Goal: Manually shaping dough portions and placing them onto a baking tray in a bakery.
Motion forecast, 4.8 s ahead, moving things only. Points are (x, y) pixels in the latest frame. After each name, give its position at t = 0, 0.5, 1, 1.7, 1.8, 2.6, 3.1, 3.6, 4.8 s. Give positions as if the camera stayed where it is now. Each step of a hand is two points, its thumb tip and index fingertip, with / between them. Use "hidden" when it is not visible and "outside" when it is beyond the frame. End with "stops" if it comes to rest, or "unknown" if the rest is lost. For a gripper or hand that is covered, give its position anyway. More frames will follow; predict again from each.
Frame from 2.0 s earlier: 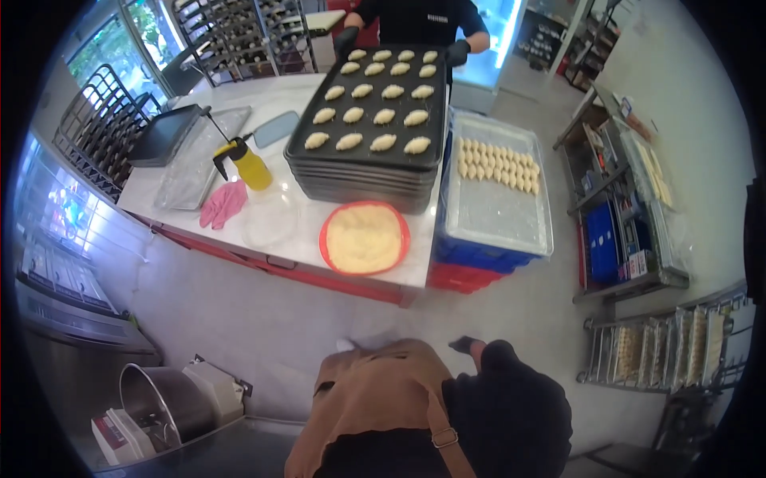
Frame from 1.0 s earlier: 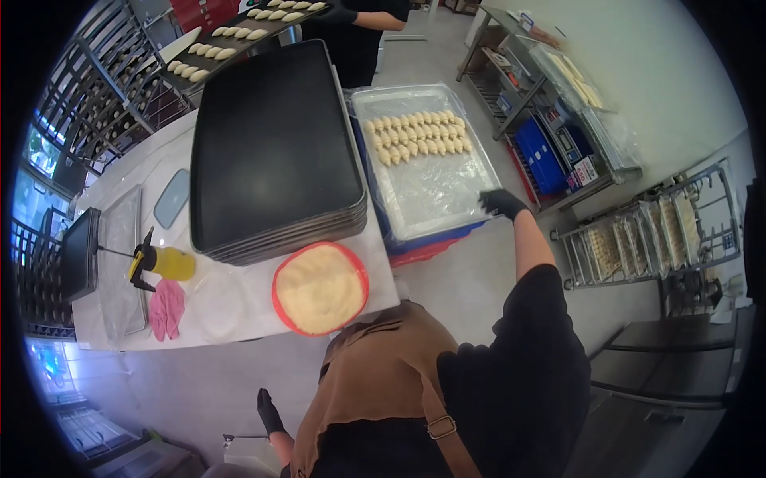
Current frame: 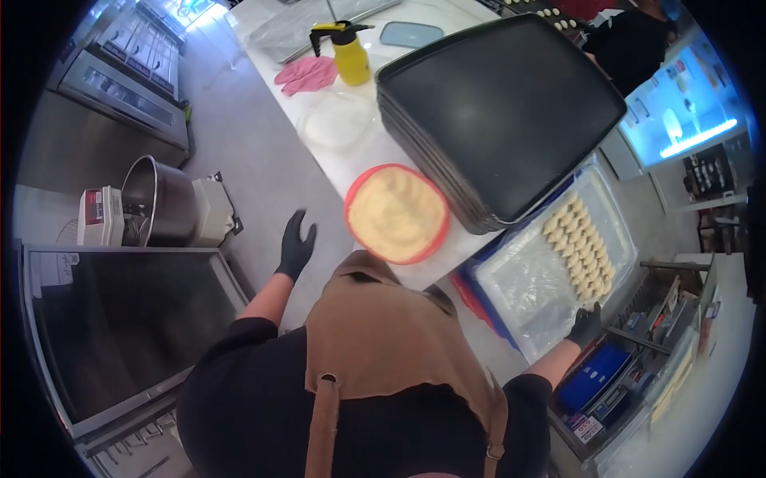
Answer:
small croissant-shaped dough piece: (589, 304) (441, 239) (402, 216) (391, 221) (397, 219) (407, 222) (395, 220) (384, 217) (419, 88)
left hand: (314, 228)/(303, 210) (408, 242)/(435, 212) (373, 179)/(383, 170) (379, 177)/(387, 171) (381, 178)/(388, 174) (380, 212)/(392, 187) (389, 237)/(405, 212) (383, 228)/(390, 214) (390, 226)/(401, 205)
right hand: (598, 306)/(592, 303) (449, 241)/(450, 232) (400, 223)/(412, 206) (398, 234)/(401, 223) (399, 233)/(403, 223) (411, 221)/(413, 216) (412, 217)/(407, 216) (391, 232)/(400, 203) (596, 242)/(595, 241)

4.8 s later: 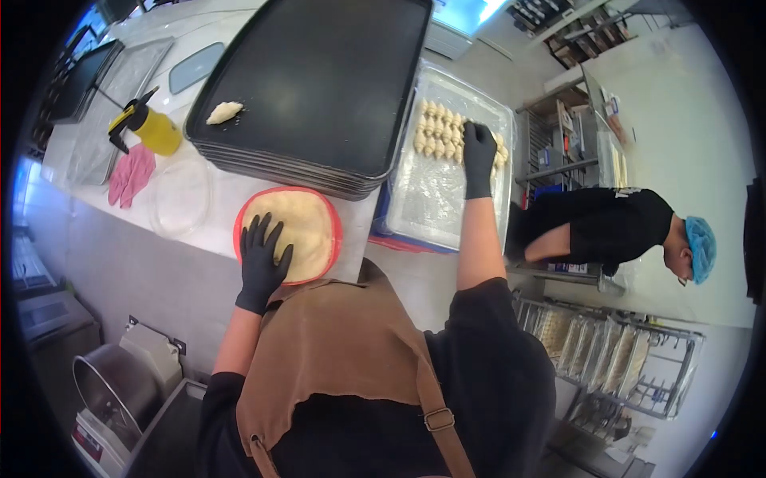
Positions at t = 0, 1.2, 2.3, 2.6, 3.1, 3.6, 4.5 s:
small croissant-shaped dough piece: hidden (403, 206) (282, 247) (291, 238) (286, 248) (280, 242) (271, 175)
left hand: (287, 248)/(282, 223) (309, 242)/(309, 210) (253, 244)/(252, 229) (275, 255)/(274, 226) (298, 259)/(288, 227) (293, 252)/(282, 233) (273, 246)/(264, 217)
right hand: (467, 125)/(464, 124) (404, 209)/(398, 199) (292, 247)/(283, 236) (295, 222)/(291, 223) (297, 224)/(293, 230) (295, 261)/(284, 223) (278, 187)/(274, 162)

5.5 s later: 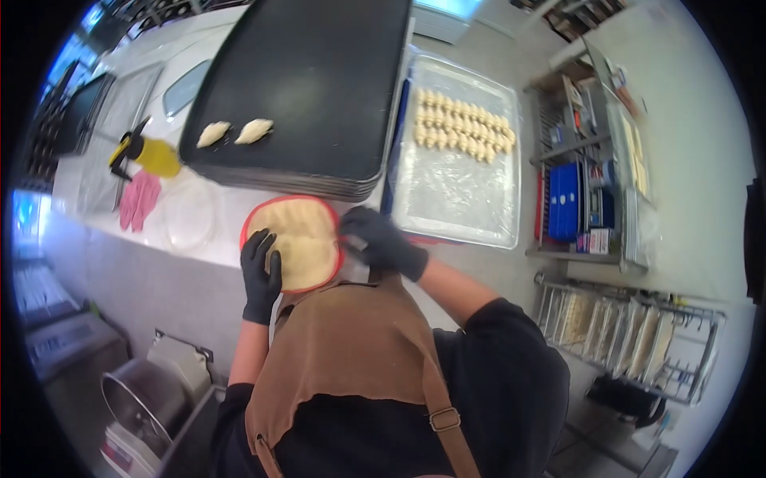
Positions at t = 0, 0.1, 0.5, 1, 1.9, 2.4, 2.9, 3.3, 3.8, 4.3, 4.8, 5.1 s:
small croissant-shaped dough piece: (490, 154) (490, 154) (485, 154) (474, 162) (359, 230) (327, 225) (295, 242) (300, 242) (302, 232) (294, 242) (289, 249) (287, 250)
left hand: (276, 257)/(276, 239) (279, 254)/(276, 234) (282, 256)/(274, 233) (307, 254)/(309, 215) (304, 242)/(302, 222) (301, 242)/(298, 223) (258, 238)/(257, 223) (269, 236)/(269, 224) (286, 250)/(279, 223) (301, 255)/(290, 232) (296, 261)/(285, 240) (291, 264)/(284, 240)
right hand: (356, 228)/(351, 227) (450, 164)/(454, 163) (482, 144)/(485, 146) (491, 164)/(485, 169) (359, 228)/(351, 222) (323, 237)/(323, 219) (300, 251)/(293, 233) (301, 246)/(296, 233) (301, 219)/(297, 222) (298, 224)/(299, 225) (303, 257)/(294, 218) (298, 267)/(285, 235)

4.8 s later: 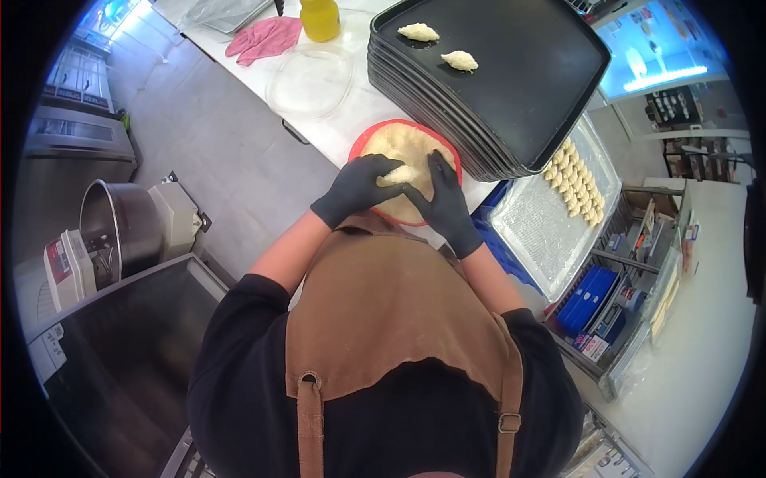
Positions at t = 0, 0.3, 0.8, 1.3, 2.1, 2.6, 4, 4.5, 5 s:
small croissant-shaped dough piece: (401, 176) (407, 174) (496, 95) stops
small croissant-shaped dough piece: (574, 209) (574, 209) (574, 209) (574, 209) (562, 205) (487, 212) (400, 174) (411, 170) (414, 180)
left hand: (401, 190)/(400, 166) (401, 189)/(407, 164) (401, 178)/(409, 152) (395, 185)/(399, 152) (409, 205)/(418, 161) (415, 187)/(423, 171) (377, 154)/(381, 142) (382, 168)/(398, 143) (403, 190)/(417, 162)
right hand: (409, 191)/(429, 154) (408, 195)/(414, 161) (494, 112)/(502, 88) (559, 126)/(565, 120) (574, 202)/(569, 200) (500, 212)/(489, 205) (397, 180)/(400, 165) (415, 180)/(413, 171) (431, 172)/(415, 174)

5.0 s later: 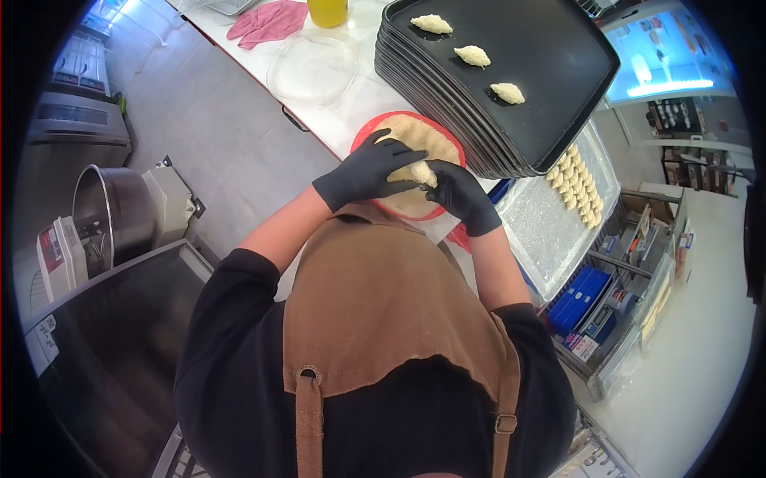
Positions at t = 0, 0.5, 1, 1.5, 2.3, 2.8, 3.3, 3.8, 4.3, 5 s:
small croissant-shaped dough piece: (418, 172) (407, 168) (422, 170) (532, 132) stops
small croissant-shaped dough piece: (570, 202) (570, 202) (570, 202) (570, 202) (570, 202) (568, 207) (557, 211) (513, 200) (513, 198) (480, 185)
left hand: (406, 182)/(423, 154) (408, 183)/(405, 162) (413, 183)/(423, 165) (403, 178)/(414, 154) (398, 168)/(407, 142) (411, 189)/(416, 144) (411, 186)/(434, 142) (395, 189)/(424, 149) (380, 188)/(419, 145) (420, 187)/(440, 170)
right hand: (436, 164)/(420, 165) (418, 189)/(432, 157) (423, 187)/(427, 158) (533, 147)/(537, 124) (585, 210)/(580, 212) (560, 199)/(564, 196) (555, 216)/(552, 205) (511, 203)/(502, 193) (510, 201)/(502, 190) (475, 188)/(471, 179)

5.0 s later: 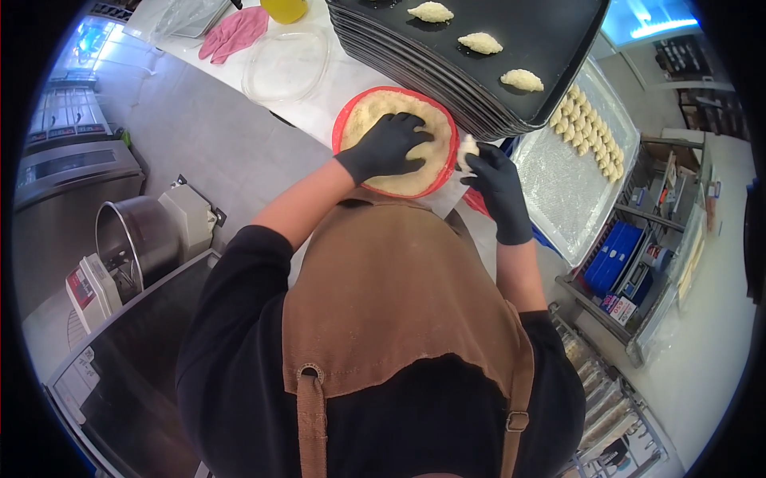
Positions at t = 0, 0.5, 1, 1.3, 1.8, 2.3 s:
small croissant-shaped dough piece: (467, 152) (394, 151) (396, 149) (394, 148) (404, 146) (397, 149)
left hand: (417, 162)/(435, 140) (375, 114)/(380, 101) (372, 123)/(380, 110) (367, 133)/(379, 118) (380, 148)/(395, 112) (396, 173)/(411, 134)
right hand: (472, 154)/(468, 145) (403, 168)/(400, 146) (401, 156)/(400, 140) (400, 156)/(402, 138) (422, 132)/(410, 137) (418, 131)/(411, 140)

